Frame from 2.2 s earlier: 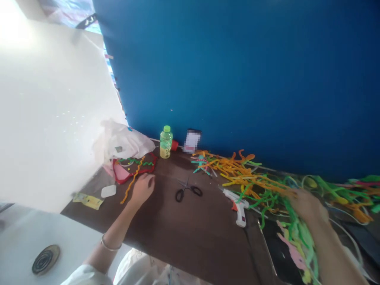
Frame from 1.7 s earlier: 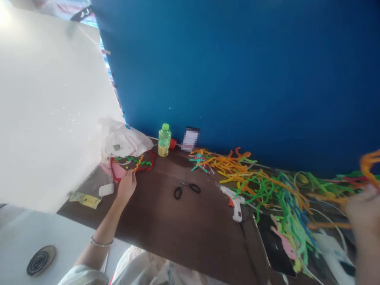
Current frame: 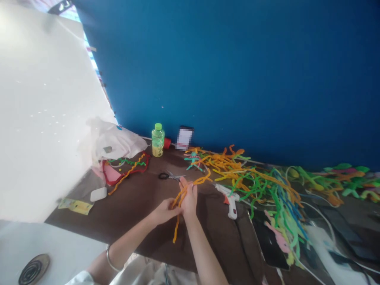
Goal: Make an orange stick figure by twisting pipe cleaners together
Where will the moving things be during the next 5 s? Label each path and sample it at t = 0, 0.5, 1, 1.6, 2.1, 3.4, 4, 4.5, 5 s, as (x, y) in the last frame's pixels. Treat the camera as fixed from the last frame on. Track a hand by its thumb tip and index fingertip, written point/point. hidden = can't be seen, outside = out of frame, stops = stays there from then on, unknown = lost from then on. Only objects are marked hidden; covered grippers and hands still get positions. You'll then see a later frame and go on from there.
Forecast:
long orange pipe cleaner: (182, 192) (180, 184) (177, 187) (176, 181) (182, 185) (185, 191) (185, 189) (185, 180) (194, 195)
curved orange pipe cleaner: (179, 210) (181, 179) (179, 180) (175, 179) (171, 183) stops
left hand: (181, 208)/(178, 207) (158, 187)/(159, 187) (153, 180)/(155, 176) (153, 181)/(154, 182) (154, 176)/(154, 177) (150, 170)/(150, 168) (146, 177)/(147, 178) (146, 170)/(145, 174) (151, 208)/(151, 212)
right hand: (190, 183)/(187, 183) (195, 185)/(196, 185) (197, 191)/(198, 192) (202, 194)/(199, 194) (214, 198)/(216, 198) (216, 204)/(216, 204) (219, 203)/(221, 208) (233, 191)/(228, 194) (238, 176)/(231, 179)

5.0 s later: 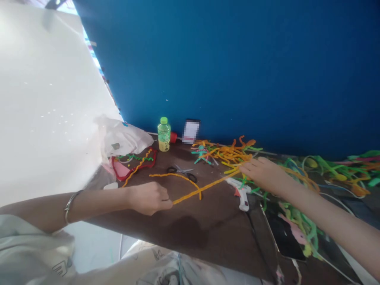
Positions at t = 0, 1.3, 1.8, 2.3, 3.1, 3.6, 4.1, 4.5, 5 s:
long orange pipe cleaner: (205, 188) (227, 130) (187, 122) (173, 132) (198, 132) (181, 170) (179, 175) stops
curved orange pipe cleaner: (180, 176) (180, 176) (180, 176) (180, 176) (180, 176) (180, 176) (181, 177) (177, 184) (158, 150)
left hand: (162, 202)/(162, 205) (200, 137)/(193, 147) (163, 63)/(163, 75) (180, 86)/(180, 94) (153, 118)/(154, 127) (151, 162)/(152, 166) (153, 174)/(155, 169) (148, 176)/(150, 177) (130, 163)/(132, 165)
right hand: (251, 168)/(243, 172) (251, 127)/(252, 129) (214, 173)/(215, 184) (181, 182)/(183, 196) (249, 149)/(239, 147) (216, 178)/(211, 177) (203, 188)/(204, 188) (207, 192)/(206, 194) (209, 188)/(208, 186)

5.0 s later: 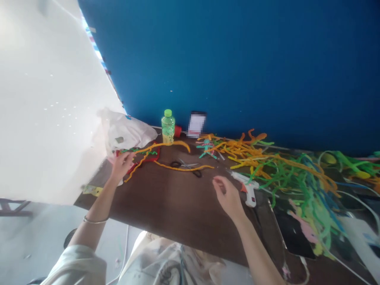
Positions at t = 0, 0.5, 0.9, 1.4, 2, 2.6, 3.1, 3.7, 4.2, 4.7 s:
curved orange pipe cleaner: (161, 144) (145, 151) (149, 149) (151, 147) (160, 153) (178, 160) (166, 155) (144, 161) stops
wavy orange pipe cleaner: (140, 164) (140, 164) (144, 158) (148, 154) (157, 156) (131, 138) (127, 153) (150, 155) (187, 168) (192, 171)
left hand: (133, 156)/(135, 159) (133, 168)/(132, 163) (143, 160)/(140, 160) (143, 157)/(144, 156) (152, 155)/(155, 157) (123, 146)/(125, 143) (122, 163)/(124, 160) (136, 165)/(141, 161) (168, 167)/(175, 162) (173, 168)/(182, 163)
right hand: (214, 183)/(213, 181) (205, 189)/(203, 187) (198, 188)/(196, 188) (205, 192)/(202, 193) (199, 186)/(197, 187) (194, 171)/(192, 169) (171, 155)/(168, 157) (173, 142)/(164, 155) (204, 172)/(202, 170) (204, 176)/(206, 181)

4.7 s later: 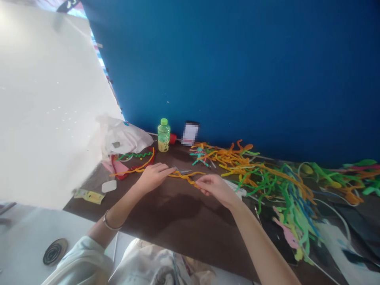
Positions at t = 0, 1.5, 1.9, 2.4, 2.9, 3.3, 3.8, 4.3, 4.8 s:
wavy orange pipe cleaner: (183, 177) (180, 175) (178, 177) (180, 172) (177, 160) (170, 160) (166, 165) (200, 159) (209, 154)
left hand: (167, 173)/(175, 169) (150, 169)/(153, 170) (148, 165)/(152, 165) (150, 158)/(154, 163) (144, 146)/(147, 150) (144, 141)/(141, 140) (144, 132)/(147, 132) (168, 164)/(164, 173) (187, 170)/(182, 180)
right hand: (195, 182)/(196, 187) (211, 178)/(210, 179) (207, 188)/(206, 185) (216, 184)/(210, 181) (215, 173)/(211, 174) (199, 180)/(197, 182) (191, 188)/(188, 191) (235, 151)/(233, 151) (229, 144)/(229, 145)

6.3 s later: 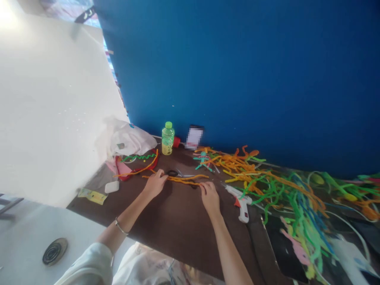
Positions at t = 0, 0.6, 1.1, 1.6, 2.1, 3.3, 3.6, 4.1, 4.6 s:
long orange pipe cleaner: (181, 178) (183, 179) (184, 180) (179, 181) (174, 179) stops
left hand: (166, 179)/(169, 177) (166, 179)/(168, 178) (164, 179)/(171, 174) (164, 175)/(166, 172) (157, 167)/(145, 159) (148, 161)/(149, 161) (146, 161)/(148, 161) (145, 161)/(148, 159) (141, 161)/(144, 163)
right hand: (203, 186)/(200, 184) (207, 185)/(204, 184) (218, 185)/(212, 183) (199, 188)/(199, 185) (192, 191)/(191, 191) (195, 192)/(195, 192) stops

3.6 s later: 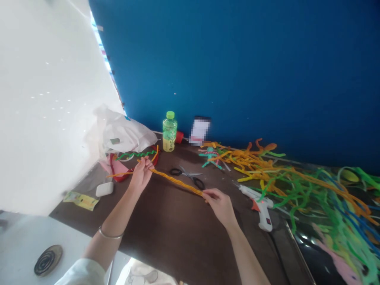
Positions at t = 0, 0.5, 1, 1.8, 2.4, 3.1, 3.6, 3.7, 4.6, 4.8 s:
long orange pipe cleaner: (175, 180) (176, 182) (175, 181) (174, 180) (175, 182) (177, 182) (176, 190) (178, 193) (193, 188) (198, 179)
wavy orange pipe cleaner: (175, 182) (176, 183) (175, 182) (174, 181) (175, 183) (177, 183) (176, 190) (175, 199) (193, 189) (198, 181)
left hand: (144, 157)/(146, 158) (142, 158)/(146, 155) (138, 158)/(141, 160) (144, 160)/(141, 160) (132, 157)/(141, 160) (138, 161)/(141, 165) (138, 158)/(143, 163) (142, 151)/(148, 158) (177, 155)/(184, 161) (186, 161)/(196, 161)
right hand: (203, 193)/(203, 193) (203, 195)/(202, 193) (203, 194)/(201, 194) (204, 193)/(203, 194) (206, 197)/(201, 196) (215, 188)/(211, 190) (221, 193)/(218, 200) (225, 191)/(220, 198) (199, 181)/(194, 189) (199, 180)/(196, 181)

